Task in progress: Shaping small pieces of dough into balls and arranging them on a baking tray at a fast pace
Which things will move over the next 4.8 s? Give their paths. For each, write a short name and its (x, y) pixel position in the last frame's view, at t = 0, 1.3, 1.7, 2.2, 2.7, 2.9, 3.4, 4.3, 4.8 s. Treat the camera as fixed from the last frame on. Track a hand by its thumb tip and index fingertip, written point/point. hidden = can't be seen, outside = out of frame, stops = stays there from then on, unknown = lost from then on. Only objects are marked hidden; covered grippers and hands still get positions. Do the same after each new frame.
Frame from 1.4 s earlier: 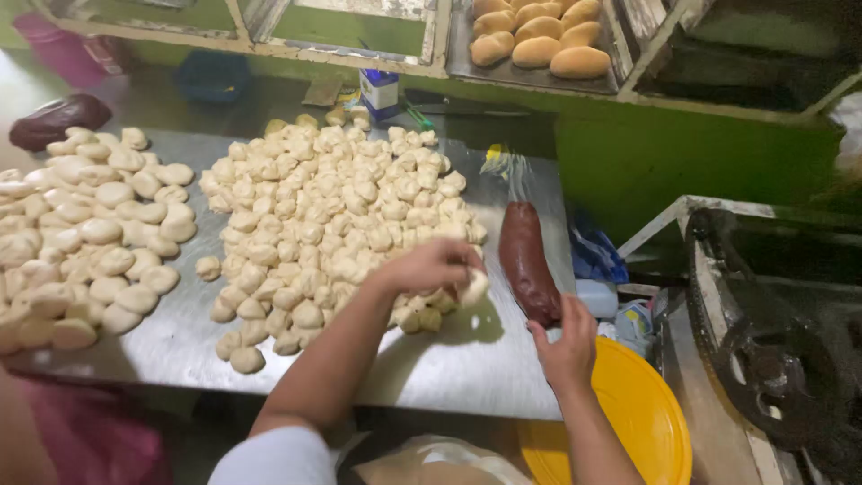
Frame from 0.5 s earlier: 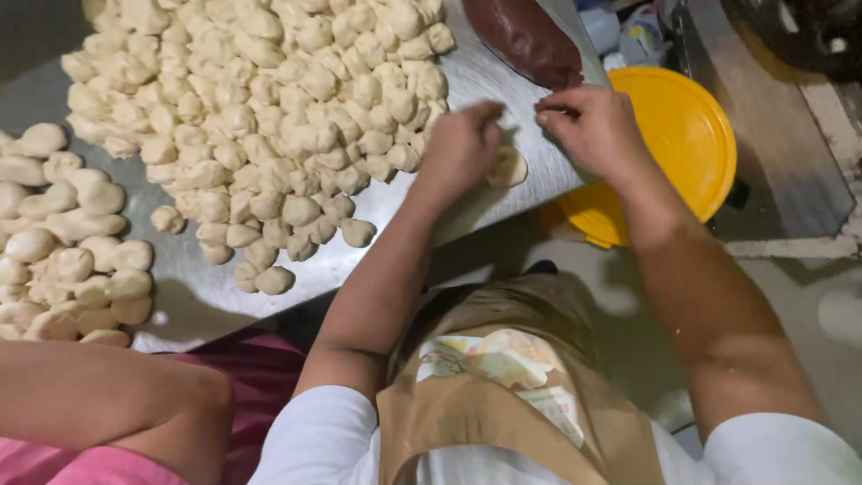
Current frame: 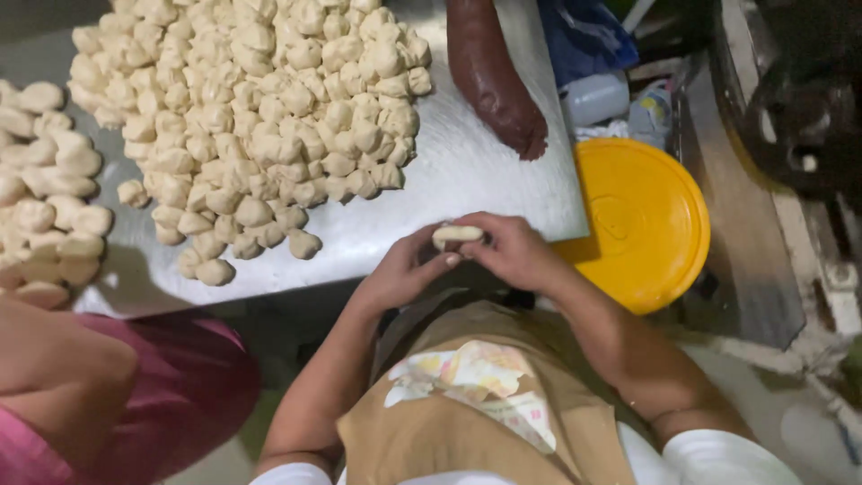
small dough piece: (458, 236) (461, 231) (473, 239) (459, 151) stops
small dough piece: hidden hidden hidden hidden (405, 158) (445, 231) (435, 219) (466, 235) (473, 214)
left hand: (460, 255)/(460, 222) (440, 236)/(454, 205) (406, 193)/(398, 180) (370, 143)/(351, 126) (371, 159)/(381, 140) (435, 231)/(437, 220) (460, 262)/(443, 219) (443, 273)/(437, 245) (467, 243)/(450, 216)
right hand: (464, 248)/(455, 222) (482, 224)/(467, 219) (472, 250)/(470, 232) (470, 185)/(472, 161) (511, 144)/(540, 102) (522, 144)/(532, 118) (509, 204)/(511, 198) (455, 233)/(467, 230) (463, 207)/(472, 187)

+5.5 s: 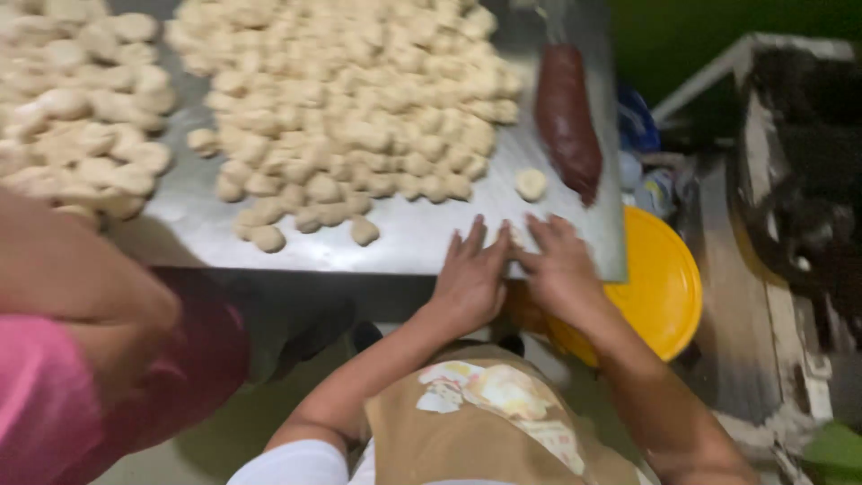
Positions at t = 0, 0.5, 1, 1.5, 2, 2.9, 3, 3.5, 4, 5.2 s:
bag of dark red filling: (567, 119) (567, 119) (561, 117) (563, 127) (559, 113) (566, 145) (568, 149) (588, 210) outside (551, 30)
small dough piece: (531, 185) (531, 185) (531, 185) (531, 185) (531, 185) (531, 185) (531, 185) (531, 185) (531, 185) (694, 79)
small dough piece: (516, 240) (623, 190) (508, 125) (508, 125) (508, 125) (508, 125) (508, 125) (508, 125) (508, 125) (560, 118)
small dough piece: hidden hidden hidden (533, 107) (497, 154) (452, 214) stops
left hand: (497, 282)/(507, 229) (459, 260)/(457, 236) (484, 115)/(483, 83) (524, 92)/(529, 81) (495, 242)/(492, 203) (596, 88)/(576, 74) (601, 91)/(577, 80) (624, 171)/(590, 151) outside (578, 123)/(551, 109)
right hand: (530, 274)/(512, 253) (626, 212)/(663, 202) (555, 179)/(599, 138) (569, 191)/(619, 153) (566, 174)/(611, 134) (549, 161)/(601, 125) (553, 160)/(601, 126) (572, 245)/(633, 192) (646, 19)/outside (698, 78)/(762, 50)

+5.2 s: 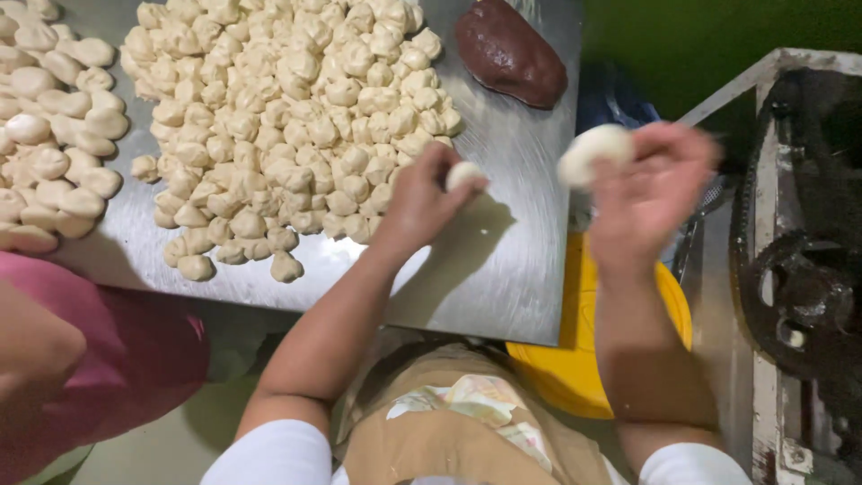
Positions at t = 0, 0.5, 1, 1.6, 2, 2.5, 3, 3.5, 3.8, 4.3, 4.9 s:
small dough piece: (595, 155) (506, 134) stops
small dough piece: (466, 176) (501, 163) (509, 194) (455, 277) (450, 263) (445, 251) (446, 257) (429, 275) (418, 286) (446, 256) (478, 220)
left hand: (483, 185)/(458, 165) (439, 129)/(438, 111) (508, 204)/(500, 187) (425, 297)/(418, 296) (402, 339)/(394, 333) (463, 327)/(455, 269) (463, 346)/(450, 295) (369, 338)/(376, 325) (362, 311)/(360, 319) (376, 283)/(369, 301) outside
right hand: (599, 155)/(671, 130) (565, 105)/(571, 93) (551, 156)/(555, 146) (438, 189)/(453, 178) (426, 236)/(457, 250) (410, 193)/(448, 201) (410, 175)/(445, 182) (407, 231)/(440, 188) (402, 299)/(425, 260) (427, 322)/(438, 273) (500, 216)/(541, 178)

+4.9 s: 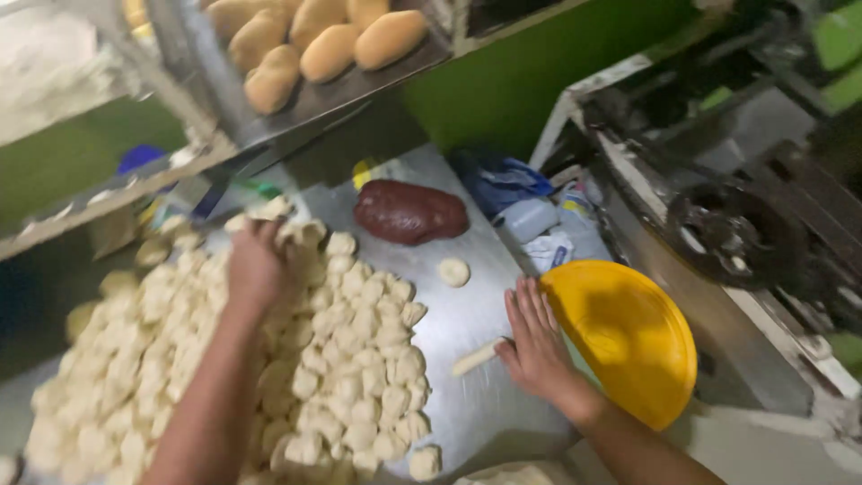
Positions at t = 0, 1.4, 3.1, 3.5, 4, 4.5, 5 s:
green utility knife: hidden hidden hidden (705, 385) (636, 379) (553, 415) (526, 399)
small dough piece: (478, 357) (478, 357) (478, 357) (480, 351) (515, 405) (503, 370) (499, 371)
left hand: (291, 241)/(285, 217) (581, 389)/(542, 373) (564, 387)/(552, 354) (461, 373)/(448, 353) (536, 437)/(526, 430) (490, 361)/(485, 363) (481, 370)/(490, 373)
right hand: (498, 343)/(508, 294) outside unknown

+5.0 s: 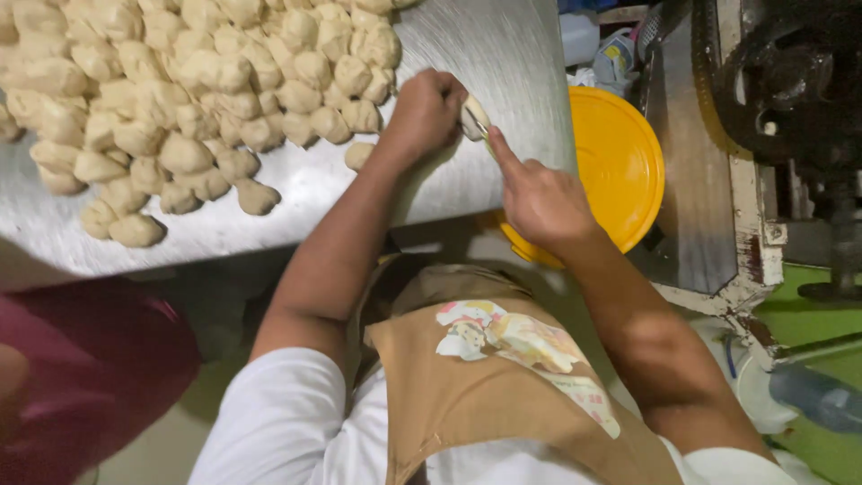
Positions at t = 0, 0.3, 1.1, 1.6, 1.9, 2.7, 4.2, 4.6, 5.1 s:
green utility knife: (490, 143) (582, 191) (490, 40) (502, 61) (497, 13) (491, 21) stops
small dough piece: hidden hidden outside (467, 26) (480, 110) hidden hidden hidden (456, 162)
small dough piece: (473, 117) (480, 124) outside outside stops
left hand: (456, 97)/(463, 108) (488, 126)/(471, 105) outside (467, 40)/(469, 12) (488, 136)/(488, 125) (495, 237)/(480, 166) (426, 214)/(407, 173) (422, 206)/(398, 160) (456, 191)/(426, 161)
right hand: (512, 186)/(497, 134) (598, 225)/(583, 171) outside (503, 110)/(501, 72) (489, 51)/(499, 9) (379, 105)/(422, 87) (396, 112)/(418, 60) (426, 184)/(439, 120) (467, 132)/(478, 68)

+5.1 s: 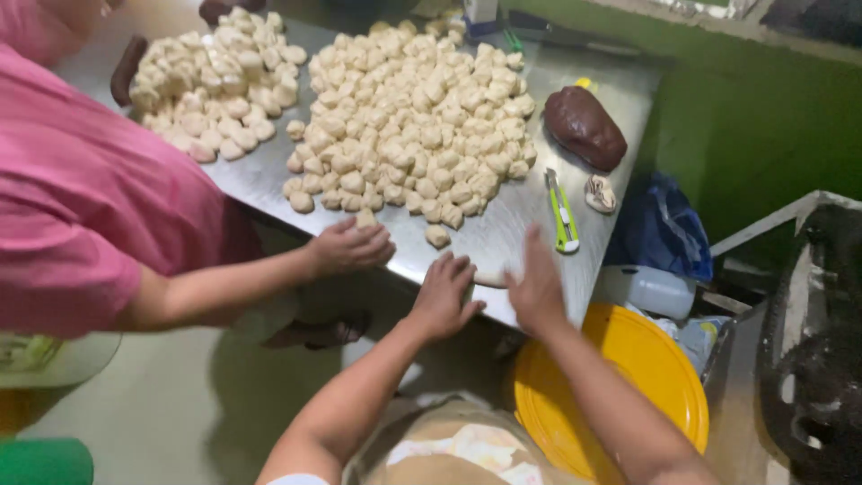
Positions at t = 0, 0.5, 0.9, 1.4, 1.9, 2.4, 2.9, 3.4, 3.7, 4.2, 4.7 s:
green utility knife: (562, 213) (580, 266) (533, 291) (494, 293) (518, 341) (549, 238) (540, 217) (540, 217) (540, 217) (540, 222) (489, 199)
small dough piece: (490, 282) (493, 292) (506, 282) (499, 286) (491, 276) (533, 249) (587, 183) stops
small dough piece: hidden hidden hidden hidden hidden hidden hidden hidden hidden (486, 279) (392, 322)
left hand: (481, 304)/(474, 274) (487, 319)/(489, 299) (505, 266)/(504, 258) (496, 262)/(498, 270) (492, 270)/(485, 250) (528, 225)/(536, 222) (570, 163)/(573, 162) (525, 157)/(524, 159) (533, 123)/(528, 131) (486, 251)/(492, 251) (409, 300)/(412, 310)
right hand: (507, 268)/(531, 232) (567, 282)/(579, 269) (530, 323)/(551, 297) (499, 337)/(504, 302) (527, 376)/(525, 335) (541, 275)/(554, 256) (564, 223)/(576, 209) (609, 183)/(618, 180) (672, 162)/(675, 161) (527, 247)/(544, 234) (492, 193)/(508, 187)

